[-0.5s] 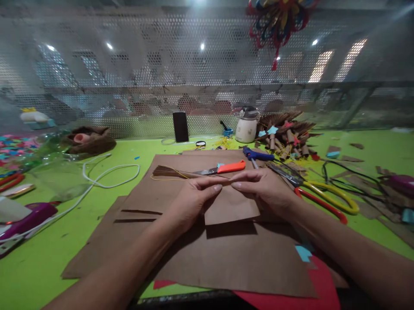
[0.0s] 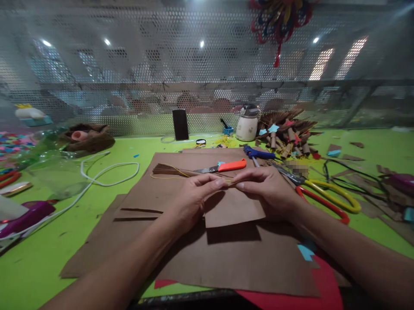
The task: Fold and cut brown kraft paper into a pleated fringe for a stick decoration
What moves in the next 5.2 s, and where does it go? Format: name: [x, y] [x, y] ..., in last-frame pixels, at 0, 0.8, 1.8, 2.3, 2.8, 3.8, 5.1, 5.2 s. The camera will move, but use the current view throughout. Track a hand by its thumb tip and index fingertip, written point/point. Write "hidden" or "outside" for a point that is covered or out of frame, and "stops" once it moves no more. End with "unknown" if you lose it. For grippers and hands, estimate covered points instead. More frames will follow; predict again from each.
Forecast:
small brown kraft paper piece: [234, 207] [232, 208] [239, 207] [236, 210] [230, 216] [234, 272] [231, 212] [232, 215]
left hand: [226, 184]/[226, 186] [230, 188]/[227, 195] [231, 190]/[218, 205] [233, 190]/[226, 199] [231, 196]/[223, 205] [239, 248]/[241, 255] [231, 190]/[220, 201] [232, 192]/[222, 203]
right hand: [237, 187]/[233, 183] [231, 187]/[234, 193] [232, 184]/[237, 190] [231, 187]/[236, 191] [245, 168]/[252, 176] [234, 192]/[229, 192] [232, 184]/[234, 197] [228, 193]/[229, 199]

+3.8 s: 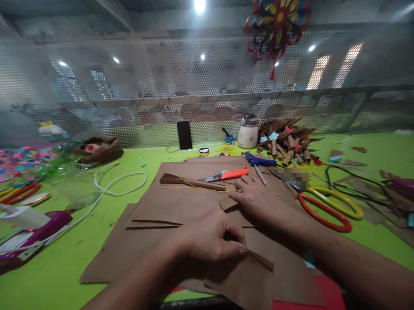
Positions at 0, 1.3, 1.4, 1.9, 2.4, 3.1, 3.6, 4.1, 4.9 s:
small brown kraft paper piece: [241, 277] [235, 219] [237, 222] [242, 207] [238, 203] [236, 209] [233, 211] [234, 215] [237, 205]
left hand: [244, 253]/[246, 261] [235, 198]/[225, 208] [236, 200]/[227, 211] [228, 194]/[220, 202] [225, 195]/[221, 195] [228, 198]/[219, 204] [231, 196]/[231, 196] [228, 189]/[228, 208] unknown
right hand: [238, 200]/[233, 200] [235, 192]/[238, 205] [232, 201]/[234, 207] [238, 186]/[243, 196] [241, 178]/[244, 195] [239, 195]/[229, 189] [237, 192]/[227, 192] [238, 194]/[226, 193] [244, 190]/[234, 187]

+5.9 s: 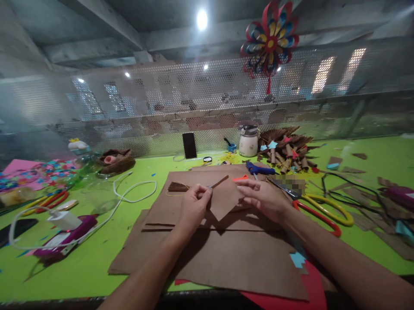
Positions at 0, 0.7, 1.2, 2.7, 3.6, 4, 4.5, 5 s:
small brown kraft paper piece: [224, 198] [240, 228] [232, 208] [236, 213] [236, 212] [240, 212] [241, 212] [239, 222]
left hand: [214, 189]/[210, 197] [232, 204]/[228, 205] [226, 196]/[226, 193] [227, 201]/[222, 199] [225, 199]/[221, 198] [226, 197]/[220, 197] [222, 199]/[217, 198] [218, 194]/[224, 205]
right hand: [238, 191]/[232, 186] [230, 208]/[233, 211] [235, 197]/[236, 195] [235, 198]/[236, 196] [242, 195]/[234, 185] [240, 197]/[239, 194] [243, 197]/[242, 192] [244, 204]/[240, 201]

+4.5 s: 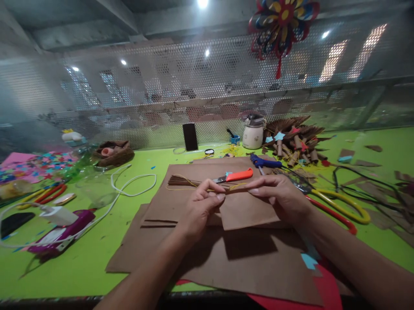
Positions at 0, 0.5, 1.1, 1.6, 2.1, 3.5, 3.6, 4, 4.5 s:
small brown kraft paper piece: [248, 210] [246, 221] [245, 224] [248, 223] [244, 225] [246, 215] [246, 215] [247, 220] [249, 208]
left hand: [226, 195]/[221, 195] [223, 190]/[229, 203] [239, 204]/[227, 223] [239, 205]/[228, 223] [241, 205]/[232, 223] [235, 200]/[225, 216] [234, 200]/[224, 215] [241, 202]/[241, 214] [239, 205]/[242, 215]
right hand: [250, 194]/[248, 187] [251, 202]/[247, 198] [247, 202]/[242, 199] [250, 199]/[244, 197] [240, 205]/[239, 204] [253, 180]/[256, 184] [254, 175]/[252, 180] [239, 199]/[242, 202] [247, 186]/[250, 191]

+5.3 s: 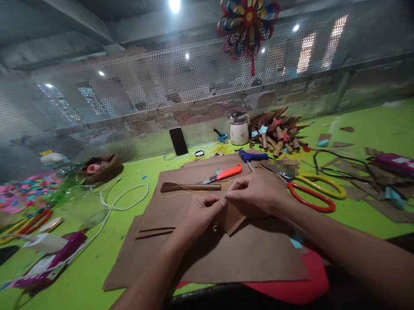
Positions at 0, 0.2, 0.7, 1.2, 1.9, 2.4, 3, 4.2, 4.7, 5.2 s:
small brown kraft paper piece: [233, 215] [233, 215] [228, 217] [229, 221] [226, 197] [237, 222] [234, 223] stops
left hand: [229, 202]/[227, 213] [228, 201]/[225, 213] [224, 204]/[220, 207] [226, 210]/[223, 213] [226, 205]/[229, 200] [227, 208]/[227, 214] [222, 211]/[224, 214] [227, 210]/[225, 218] [220, 212]/[220, 219] [217, 216]/[216, 223]
right hand: [226, 197]/[232, 200] [228, 192]/[232, 197] [232, 195]/[230, 200] [232, 207]/[233, 212] [236, 194]/[233, 197] [230, 206]/[234, 211] [235, 209]/[237, 213] unknown

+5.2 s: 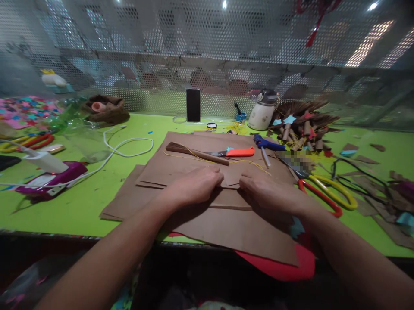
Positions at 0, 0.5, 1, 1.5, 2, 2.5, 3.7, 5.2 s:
small brown kraft paper piece: [231, 197] [232, 197] [226, 196] [227, 195] [231, 196] [229, 201] [250, 194] [230, 194]
left hand: [219, 186]/[216, 192] [220, 188]/[218, 192] [233, 177]/[214, 189] [235, 181]/[221, 193] [234, 184]/[224, 193] [236, 185]/[227, 194] [239, 188]/[232, 197] [224, 183]/[226, 186]
right hand: [242, 191]/[247, 195] [245, 191]/[247, 195] [249, 182]/[248, 187] [246, 181]/[237, 170] [236, 178]/[239, 183] [235, 181]/[234, 182] [259, 188]/[241, 180] [235, 184]/[231, 188]

